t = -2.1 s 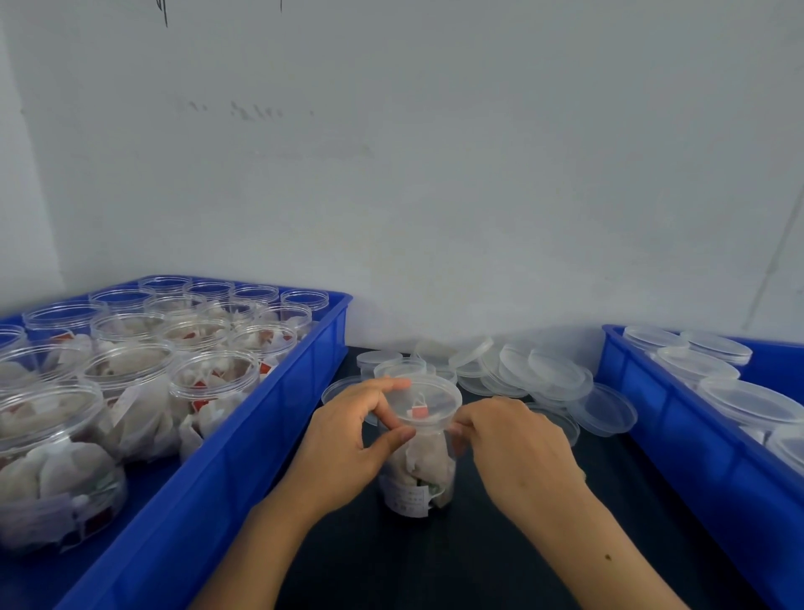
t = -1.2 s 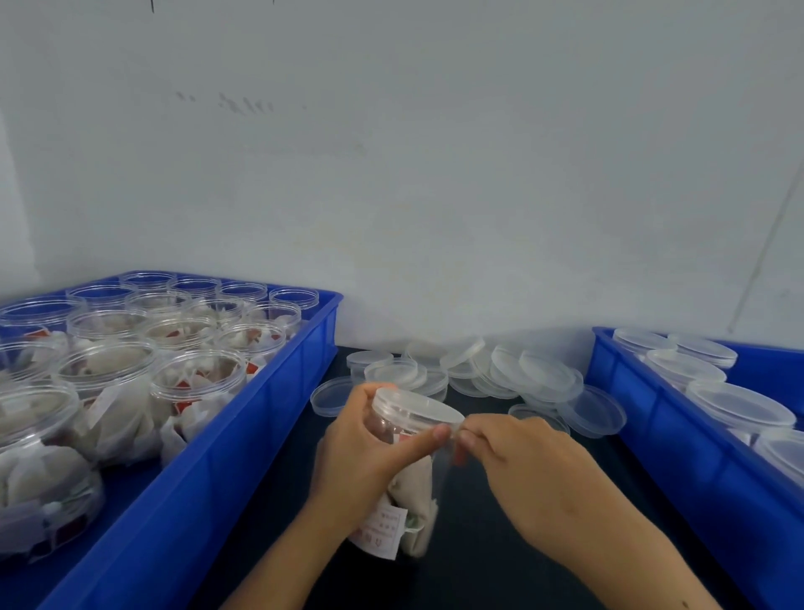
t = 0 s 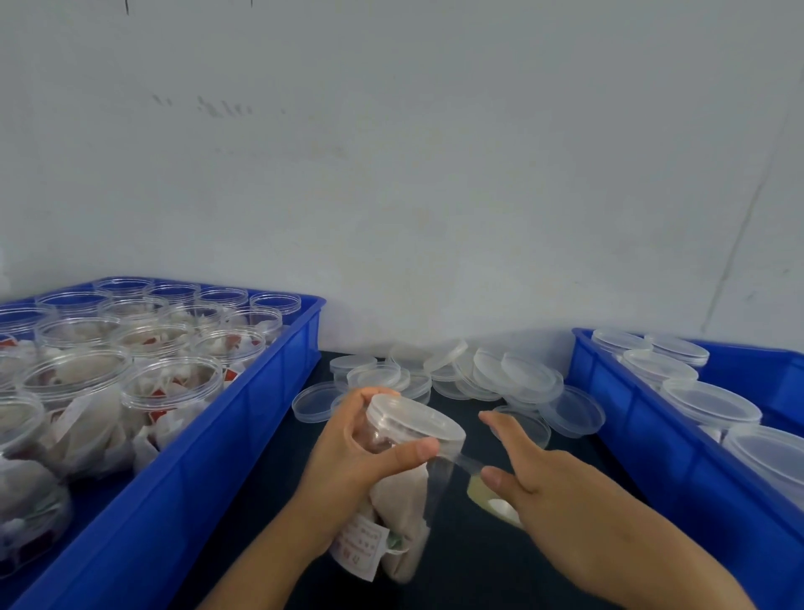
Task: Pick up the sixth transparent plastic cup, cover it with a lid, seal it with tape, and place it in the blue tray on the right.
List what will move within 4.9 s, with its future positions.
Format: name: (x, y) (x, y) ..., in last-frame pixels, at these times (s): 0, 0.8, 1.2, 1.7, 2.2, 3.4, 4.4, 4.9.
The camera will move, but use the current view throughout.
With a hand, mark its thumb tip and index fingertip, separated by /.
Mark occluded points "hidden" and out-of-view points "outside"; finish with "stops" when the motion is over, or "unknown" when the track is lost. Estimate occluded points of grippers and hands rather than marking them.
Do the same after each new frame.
clear lidded cup of tea bags with white label: (396, 488) (396, 509) (398, 486) (387, 495) (404, 507) (399, 498) (422, 504) (402, 505)
roll of clear tape: (509, 497) (497, 500) (490, 495) (491, 508) (510, 487) (506, 480) (513, 499) (503, 487)
left hand: (433, 459)/(406, 398) (374, 401)/(414, 422) (474, 445)/(380, 362) (437, 429)/(397, 401) (435, 439)/(426, 421) (450, 449)/(411, 435) (449, 437)/(419, 379) (458, 458)/(404, 400)
right hand: (475, 456)/(469, 402) (458, 450)/(430, 407) (456, 448)/(436, 410) (466, 449)/(461, 429) (471, 447)/(453, 411) (472, 449)/(466, 419) (476, 455)/(459, 415) (465, 461)/(466, 395)

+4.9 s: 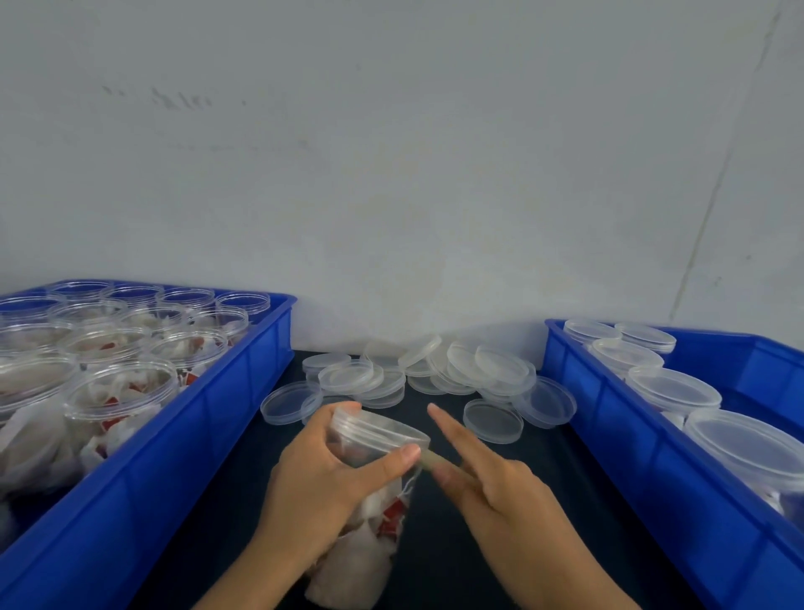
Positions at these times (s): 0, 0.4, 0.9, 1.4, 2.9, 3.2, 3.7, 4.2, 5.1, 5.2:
clear lidded cup of tea bags with white label: (362, 507) (369, 512) (381, 511) (363, 509) (369, 510) (364, 514) (369, 518) (380, 499) (376, 516) (374, 516)
roll of clear tape: (462, 484) (474, 474) (479, 492) (468, 485) (473, 475) (477, 477) (480, 486) (482, 494) (477, 484) (475, 483)
left hand: (415, 456)/(368, 398) (409, 479)/(382, 410) (394, 431)/(398, 427) (427, 471)/(378, 405) (424, 473)/(380, 401) (411, 485)/(383, 401) (406, 527)/(382, 412) (463, 500)/(393, 394) (420, 501)/(401, 417) (417, 498)/(401, 415)
right hand: (424, 459)/(426, 392) (442, 457)/(421, 421) (442, 457)/(422, 417) (435, 457)/(418, 406) (434, 466)/(416, 400) (442, 477)/(424, 411) (422, 496)/(399, 422) (432, 466)/(413, 416) (442, 474)/(413, 419) (444, 468)/(415, 417)

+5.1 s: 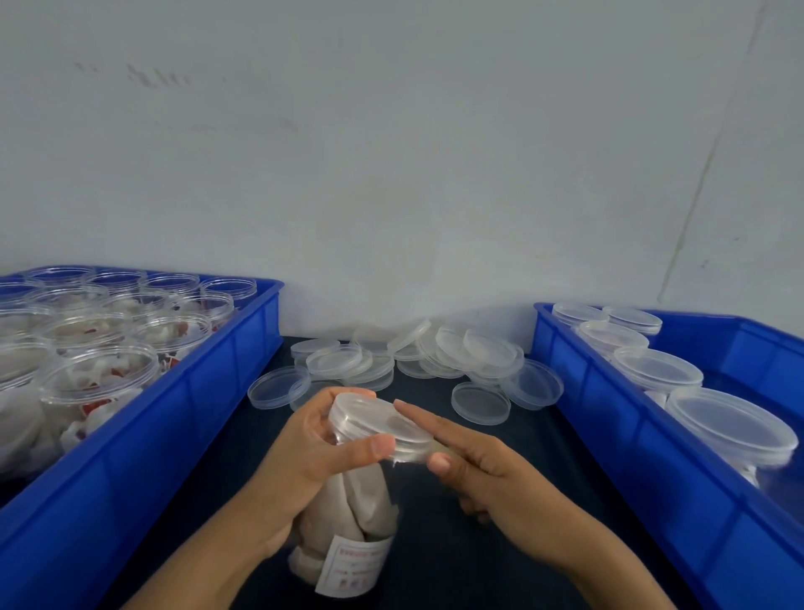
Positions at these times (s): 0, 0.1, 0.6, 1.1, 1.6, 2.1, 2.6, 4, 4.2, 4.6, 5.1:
clear lidded cup of tea bags with white label: (357, 493) (355, 494) (360, 491) (351, 485) (343, 483) (350, 488) (352, 473) (347, 460) (348, 455) (360, 464) (359, 465)
roll of clear tape: (459, 462) (457, 460) (450, 462) (452, 458) (443, 459) (450, 466) (449, 469) (446, 470) (443, 474) (471, 509) (461, 486)
left hand: (398, 477)/(385, 398) (395, 474)/(385, 396) (446, 477)/(351, 357) (408, 468)/(366, 375) (387, 474)/(364, 386) (390, 475)/(379, 397) (445, 499)/(373, 362) (420, 458)/(357, 365) (422, 467)/(361, 368) (443, 508)/(396, 379) (439, 514)/(398, 384)
right hand: (425, 452)/(396, 399) (427, 446)/(397, 396) (419, 452)/(385, 406) (412, 448)/(400, 389) (394, 453)/(385, 393) (400, 455)/(386, 395) (406, 453)/(394, 389) (409, 450)/(427, 493) (412, 453)/(426, 498) (418, 528)/(402, 495) (419, 517)/(405, 520)

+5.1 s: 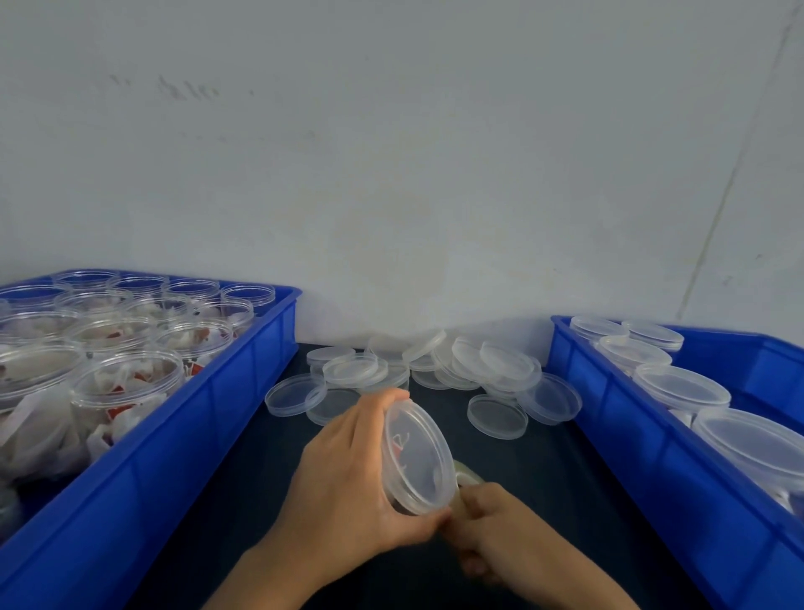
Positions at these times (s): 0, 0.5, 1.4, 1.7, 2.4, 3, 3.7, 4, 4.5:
clear lidded cup of tea bags with white label: (383, 478) (382, 482) (361, 471) (367, 481) (385, 477) (373, 482) (400, 491) (401, 487) (606, 335)
roll of clear tape: (484, 503) (505, 484) (467, 468) (475, 454) (496, 442) (483, 467) (487, 475) stops
left hand: (464, 531)/(421, 396) (461, 542)/(426, 401) (434, 522)/(388, 392) (450, 517)/(392, 396) (437, 481)/(390, 375) (418, 469)/(372, 382) (433, 460)/(389, 389) (418, 439)/(389, 408) (655, 272)/(562, 269)
right hand: (440, 533)/(427, 536) (442, 492)/(446, 497) (423, 489)/(449, 512) (436, 471)/(456, 500) (461, 454)/(474, 481) (440, 461)/(460, 481) (430, 438)/(412, 400) (448, 418)/(415, 398) (640, 248)/(574, 279)

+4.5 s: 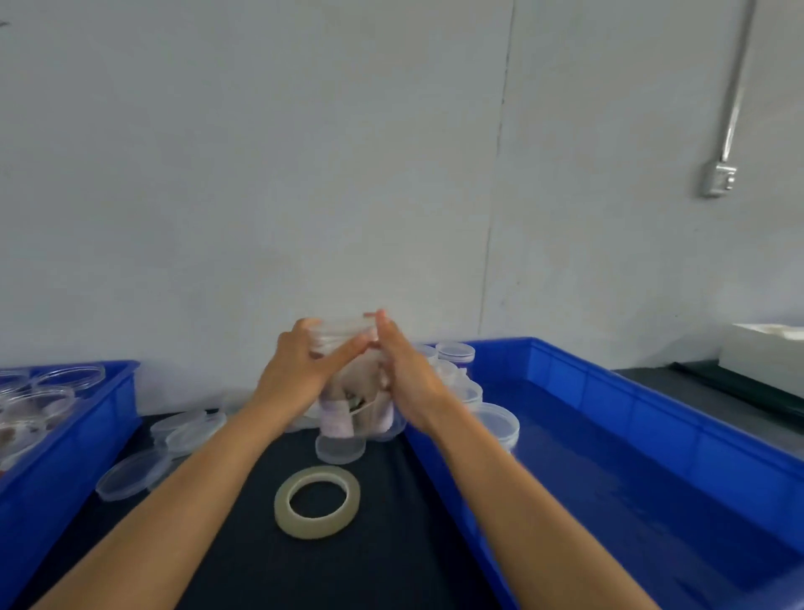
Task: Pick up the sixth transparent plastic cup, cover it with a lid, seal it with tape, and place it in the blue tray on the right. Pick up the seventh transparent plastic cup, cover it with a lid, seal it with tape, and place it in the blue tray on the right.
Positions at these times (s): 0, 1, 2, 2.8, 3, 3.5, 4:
clear lidded cup of tea bags with white label: (352, 380) (486, 368) (409, 389) stops
left hand: (371, 335)/(341, 330) (474, 373)/(466, 361) (399, 378)/(408, 372) (7, 456)/(29, 455) outside outside outside
right hand: (377, 314)/(354, 334) (464, 368)/(485, 354) (419, 354)/(416, 355) (95, 442)/(66, 447) outside outside outside

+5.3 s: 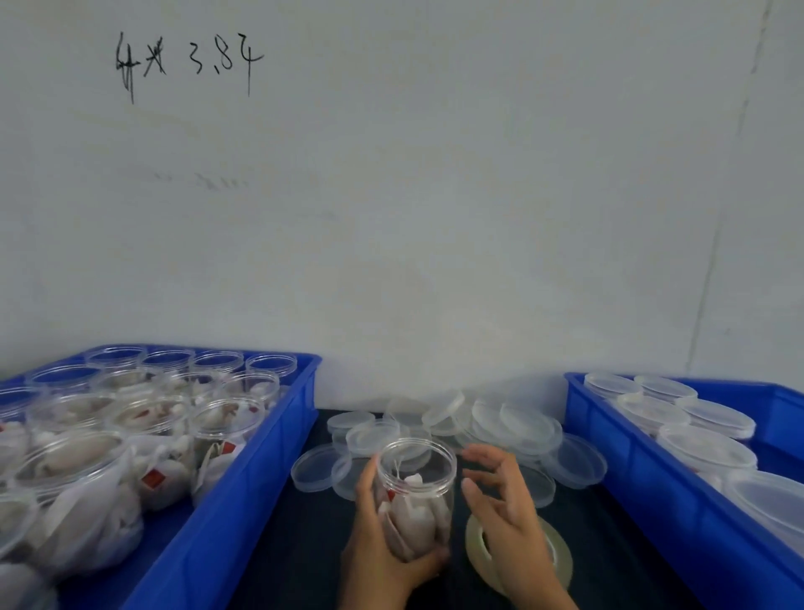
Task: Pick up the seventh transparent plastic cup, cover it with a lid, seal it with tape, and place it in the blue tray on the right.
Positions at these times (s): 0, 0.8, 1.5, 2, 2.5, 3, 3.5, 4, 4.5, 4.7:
clear plastic cup of tea bags: (415, 501) (407, 500) (423, 507) (480, 540) (465, 534) (458, 534) (459, 534) (452, 528) (468, 540) (438, 506)
translucent round plastic lid: (528, 485) (522, 480) (501, 498) (522, 503) (520, 515) (517, 523) (519, 521) (509, 508) (504, 515) (450, 466)
left hand: (456, 567)/(380, 450) (447, 551)/(376, 474) (449, 559)/(405, 460) (488, 609)/(466, 479) (464, 553)/(401, 453) (422, 501)/(440, 499) (458, 531)/(424, 476) (439, 521)/(429, 484) outside/(445, 481) (459, 569)/(408, 477)
right hand: (460, 490)/(463, 457) (475, 478)/(547, 440) (479, 522)/(515, 446) (518, 494)/(501, 464) (502, 493)/(503, 460) (499, 522)/(491, 466) (497, 490)/(497, 467) (503, 508)/(492, 456) (480, 521)/(474, 454) (486, 512)/(497, 447)

